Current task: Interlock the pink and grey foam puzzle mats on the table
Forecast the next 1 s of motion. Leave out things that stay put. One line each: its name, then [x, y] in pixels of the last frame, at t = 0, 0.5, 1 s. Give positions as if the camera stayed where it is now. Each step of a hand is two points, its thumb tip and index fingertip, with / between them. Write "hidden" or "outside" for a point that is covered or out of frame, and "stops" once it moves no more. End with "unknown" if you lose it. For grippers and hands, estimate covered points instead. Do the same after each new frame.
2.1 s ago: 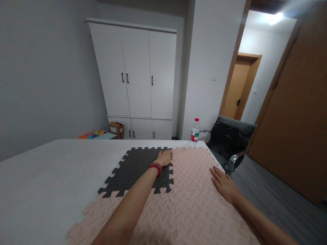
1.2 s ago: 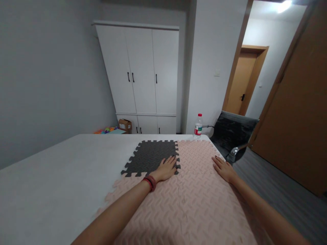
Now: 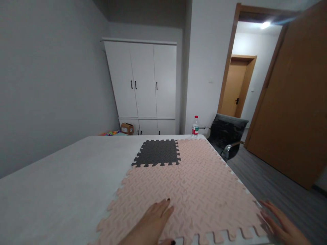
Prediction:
pink foam puzzle mat: [214, 194] [212, 188] [208, 174]
pink foam puzzle mat: [197, 150] [197, 150] [193, 143]

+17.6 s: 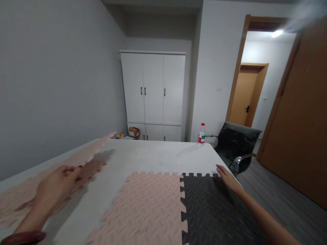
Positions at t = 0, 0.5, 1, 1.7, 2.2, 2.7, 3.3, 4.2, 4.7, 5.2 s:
pink foam puzzle mat: [20, 194] [20, 194] [20, 194] [20, 194] [20, 194] [20, 194] [20, 194] [20, 194] [63, 172] [88, 159]
pink foam puzzle mat: hidden [207, 159] [202, 158] stops
right hand: [217, 170]/[215, 166] [231, 161]/[228, 160] [226, 169]/[226, 166] [224, 171]/[223, 168] [223, 170]/[223, 167] [220, 169]/[221, 163] [199, 166]/[201, 160] [209, 168]/[209, 163] [211, 167]/[213, 160] [188, 159]/[186, 157]

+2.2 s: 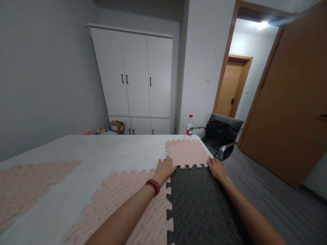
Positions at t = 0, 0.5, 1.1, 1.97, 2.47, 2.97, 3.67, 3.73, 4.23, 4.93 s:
pink foam puzzle mat: [27, 185] [27, 185] [27, 185] [27, 185] [36, 173] [44, 164] [145, 154] [144, 155] [145, 155] [146, 151]
left hand: [176, 167]/[173, 161] [176, 167]/[173, 161] [183, 165]/[178, 157] [142, 172]/[139, 169] unknown
right hand: [210, 161]/[209, 158] [207, 160]/[208, 154] [186, 159]/[189, 153] [196, 160]/[197, 155] [198, 159]/[200, 152] [175, 153]/[173, 151] [162, 159]/[165, 154] [161, 161]/[165, 154] [160, 162]/[164, 156] [142, 161]/[146, 153]

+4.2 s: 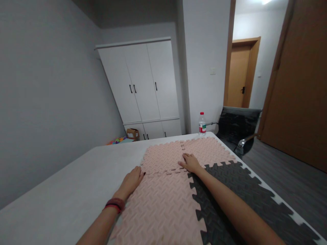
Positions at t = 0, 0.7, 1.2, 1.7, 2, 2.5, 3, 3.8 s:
left hand: [144, 172]/[142, 173] [147, 173]/[146, 166] [154, 173]/[146, 165] unknown
right hand: [179, 162]/[182, 156] [163, 163]/[165, 155] [168, 166]/[168, 157] [220, 155]/[219, 150] [219, 155]/[218, 149] [219, 154]/[218, 149] [220, 156]/[218, 150] [218, 156]/[215, 151]

